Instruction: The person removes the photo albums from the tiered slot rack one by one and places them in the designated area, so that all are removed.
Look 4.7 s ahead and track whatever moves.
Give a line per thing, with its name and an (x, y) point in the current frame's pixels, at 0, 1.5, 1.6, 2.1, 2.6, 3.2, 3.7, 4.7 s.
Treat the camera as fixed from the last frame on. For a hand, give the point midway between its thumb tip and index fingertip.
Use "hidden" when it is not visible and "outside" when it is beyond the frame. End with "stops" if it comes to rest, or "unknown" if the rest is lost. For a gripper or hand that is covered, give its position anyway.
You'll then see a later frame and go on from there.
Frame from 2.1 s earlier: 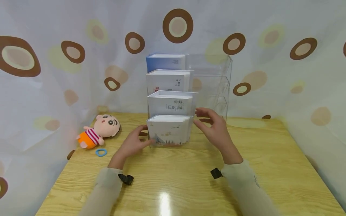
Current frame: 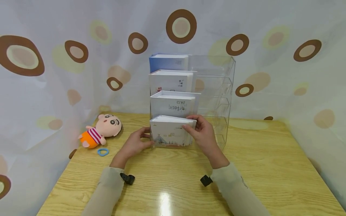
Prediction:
white photo album with blue tent illustration: (171, 133) (175, 128) (176, 129) (170, 144) (172, 153) (170, 159) (170, 161) (161, 174)
right hand: (188, 122) (195, 117) (196, 118) (189, 129) (191, 135) (190, 139) (188, 139) (180, 150)

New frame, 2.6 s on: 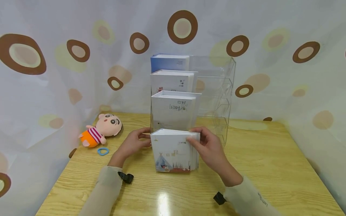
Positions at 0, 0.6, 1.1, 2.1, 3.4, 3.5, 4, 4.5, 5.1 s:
white photo album with blue tent illustration: (172, 153) (171, 158) (170, 160) (161, 174) (155, 187) stops
right hand: (191, 135) (190, 139) (188, 138) (180, 150) (172, 160) (172, 160) (173, 159) stops

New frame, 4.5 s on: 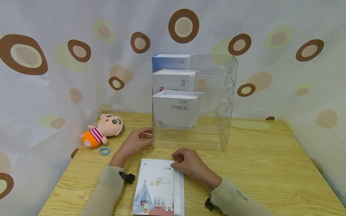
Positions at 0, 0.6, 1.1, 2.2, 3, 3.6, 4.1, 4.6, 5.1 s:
right hand: (175, 159) (176, 157) (178, 150) (198, 114) (204, 98) (196, 93) (191, 95) (189, 97) (189, 97)

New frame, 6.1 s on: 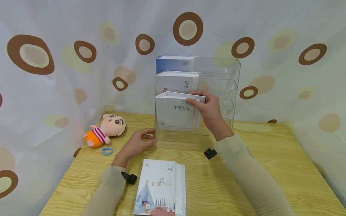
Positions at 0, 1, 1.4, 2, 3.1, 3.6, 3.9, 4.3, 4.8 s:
white photo album with black Chinese lettering: (177, 112) (178, 111) (178, 109) (180, 108) (187, 108) (192, 111) (193, 115) (196, 124) (200, 134)
right hand: (191, 98) (193, 95) (193, 94) (196, 92) (203, 92) (207, 95) (209, 99) (212, 108) (215, 118)

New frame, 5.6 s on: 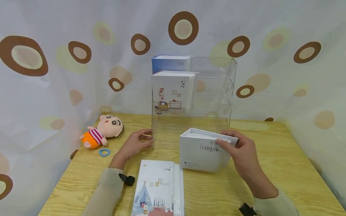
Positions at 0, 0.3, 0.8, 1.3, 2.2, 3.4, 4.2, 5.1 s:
white photo album with black Chinese lettering: (203, 153) (206, 161) (207, 173) (209, 178) (210, 191) (204, 187) (201, 189) (200, 190)
right hand: (219, 136) (222, 144) (223, 155) (227, 159) (222, 161) (210, 158) (205, 160) (203, 162)

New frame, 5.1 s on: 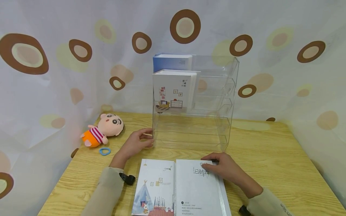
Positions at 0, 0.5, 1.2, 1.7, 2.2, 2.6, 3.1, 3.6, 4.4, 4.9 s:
right hand: (204, 162) (204, 161) (204, 161) (204, 161) (204, 161) (204, 162) (204, 162) (205, 150) (204, 110) (206, 89)

